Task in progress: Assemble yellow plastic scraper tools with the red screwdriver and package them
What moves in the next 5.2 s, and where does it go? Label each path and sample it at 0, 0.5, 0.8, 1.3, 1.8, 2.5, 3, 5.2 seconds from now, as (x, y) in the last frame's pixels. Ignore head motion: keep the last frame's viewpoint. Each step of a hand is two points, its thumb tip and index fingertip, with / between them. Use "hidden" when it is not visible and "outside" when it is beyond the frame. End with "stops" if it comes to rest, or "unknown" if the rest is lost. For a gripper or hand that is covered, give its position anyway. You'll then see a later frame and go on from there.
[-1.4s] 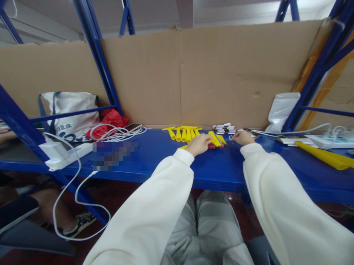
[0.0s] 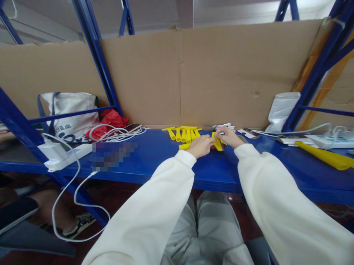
yellow plastic scraper: (209, 142) (209, 142) (209, 142) (206, 138) (206, 138) (207, 138) (205, 142) (200, 147)
left hand: (210, 143)/(214, 144) (210, 143)/(214, 144) (211, 144)/(214, 144) (207, 138)/(211, 136) (204, 139)/(209, 131) (203, 140)/(207, 131) (204, 144)/(209, 137) (209, 139)/(207, 137)
right hand: (214, 134)/(216, 136) (213, 134)/(216, 133) (214, 135)/(217, 132) (209, 136)/(213, 138) (205, 136)/(213, 140) unknown

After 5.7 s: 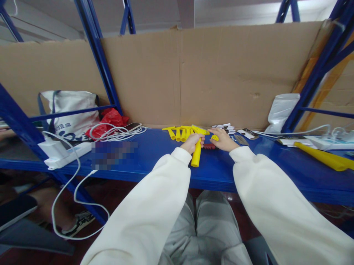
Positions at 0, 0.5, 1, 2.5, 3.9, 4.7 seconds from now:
red and black screwdriver: (210, 146) (211, 147) (223, 132) (234, 126) (229, 125) (230, 127)
right hand: (210, 139)/(205, 132) (211, 150)/(213, 146) (227, 117)/(234, 125) (245, 111)/(246, 120) (242, 109)/(242, 118) (240, 110)/(246, 121)

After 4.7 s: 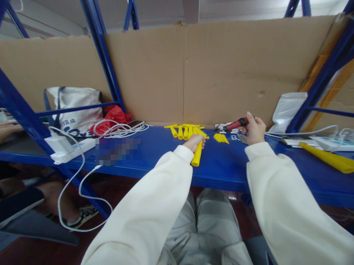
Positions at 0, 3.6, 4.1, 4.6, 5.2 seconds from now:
right hand: (246, 108)/(251, 120) (246, 109)/(248, 119) (248, 110)/(249, 119) (246, 109)/(249, 119) (248, 107)/(245, 116)

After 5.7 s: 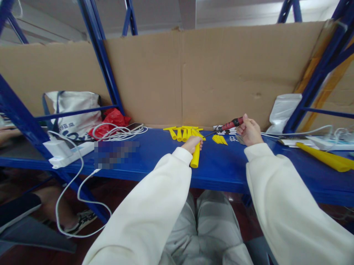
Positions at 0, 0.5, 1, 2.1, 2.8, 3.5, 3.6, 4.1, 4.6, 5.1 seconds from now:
red and black screwdriver: (231, 124) (232, 126) (232, 126) (238, 126) (220, 138) (211, 146) stops
right hand: (243, 111)/(246, 122) (241, 111)/(248, 122) (240, 112)/(247, 122) (249, 110)/(252, 123) (221, 131)/(228, 134) (214, 142)/(217, 146) (213, 142)/(217, 147) (239, 138)/(237, 138) (237, 142)/(229, 140) (234, 142)/(229, 142)

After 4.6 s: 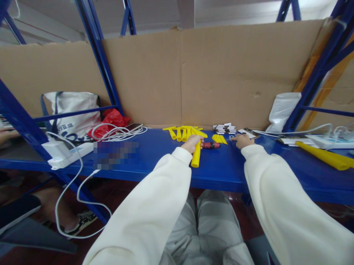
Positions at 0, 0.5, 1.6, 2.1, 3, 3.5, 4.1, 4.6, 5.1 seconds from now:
left hand: (205, 137)/(205, 136) (205, 137)/(206, 136) (207, 141)/(208, 132) (210, 142)/(212, 133) (211, 142)/(214, 132) (210, 142)/(212, 132) (208, 139)/(209, 129) (208, 145)/(214, 133) (206, 142)/(210, 126)

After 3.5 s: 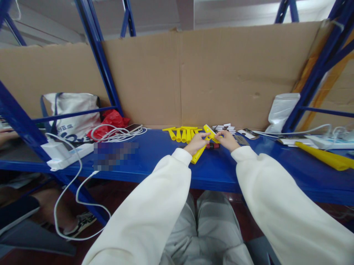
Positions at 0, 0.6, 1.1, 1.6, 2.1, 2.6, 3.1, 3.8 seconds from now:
left hand: (209, 143)/(211, 133) (207, 140)/(208, 130) (207, 146)/(213, 134) (205, 143)/(210, 127) (203, 140)/(201, 126) (207, 139)/(203, 128) (209, 144)/(208, 132) (212, 145)/(213, 133)
right hand: (215, 136)/(215, 139) (214, 134)/(216, 136) (213, 132)/(216, 134) (227, 129)/(224, 129) (235, 141)/(231, 140) (234, 141)/(230, 142) (233, 141)/(231, 142) (214, 133)/(214, 135)

